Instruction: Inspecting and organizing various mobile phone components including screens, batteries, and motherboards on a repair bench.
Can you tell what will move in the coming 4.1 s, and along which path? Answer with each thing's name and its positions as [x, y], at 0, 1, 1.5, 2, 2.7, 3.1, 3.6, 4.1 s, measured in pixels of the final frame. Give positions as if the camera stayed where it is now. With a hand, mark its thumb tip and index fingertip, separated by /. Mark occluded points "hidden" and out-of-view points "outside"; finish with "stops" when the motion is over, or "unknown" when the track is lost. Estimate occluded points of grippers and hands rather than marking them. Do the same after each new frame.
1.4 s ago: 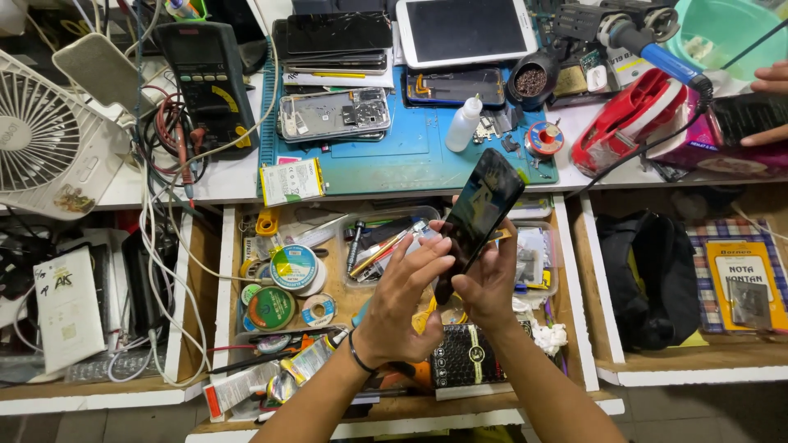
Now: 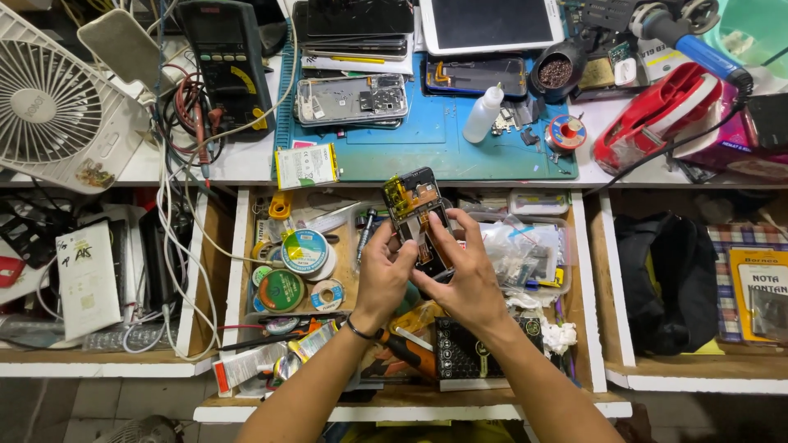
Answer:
black smartphone with exposed internals: [421, 225] [435, 247] [443, 243] [444, 249] [458, 237] [473, 232] [479, 231] [481, 229]
left hand: [400, 239]/[405, 220] [411, 248]/[393, 189] [429, 243]/[430, 239] [433, 247]/[424, 258] [431, 262]/[441, 261] [431, 286]/[442, 261] [445, 264]/[443, 247] [441, 257]/[443, 249]
right hand: [411, 272]/[432, 215] [435, 243]/[435, 229] [443, 237]/[444, 223] [444, 244]/[444, 233] [462, 239]/[465, 226] [447, 242]/[482, 207] [458, 238]/[498, 207] [464, 237]/[501, 205]

